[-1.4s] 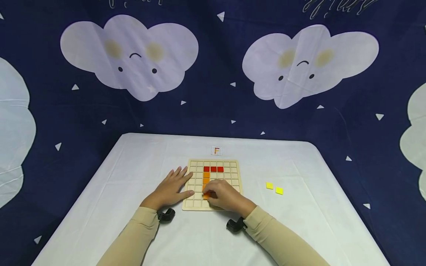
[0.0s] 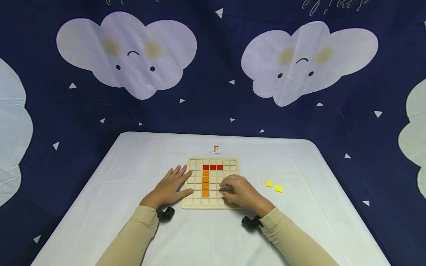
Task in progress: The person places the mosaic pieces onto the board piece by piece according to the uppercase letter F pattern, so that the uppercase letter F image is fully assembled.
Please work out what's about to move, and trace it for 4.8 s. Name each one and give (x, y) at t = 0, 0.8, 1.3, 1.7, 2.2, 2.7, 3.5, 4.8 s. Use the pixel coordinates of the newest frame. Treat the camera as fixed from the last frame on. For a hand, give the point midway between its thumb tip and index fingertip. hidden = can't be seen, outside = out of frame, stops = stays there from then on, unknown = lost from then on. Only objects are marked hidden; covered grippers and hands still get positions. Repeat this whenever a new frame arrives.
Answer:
yellow square tile: (269, 183) (269, 184) (269, 184) (268, 184) (266, 184) (259, 183) (233, 180) (213, 179)
right hand: (222, 190) (271, 183) (272, 184) (271, 184) (269, 184) (262, 182) (236, 181) (216, 179)

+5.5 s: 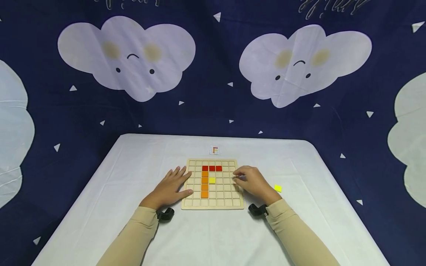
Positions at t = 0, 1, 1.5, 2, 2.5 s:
yellow square tile: (278, 188) (278, 188) (267, 185) (250, 181) (234, 180)
right hand: (234, 178) (280, 188) (269, 186) (251, 181) (235, 181)

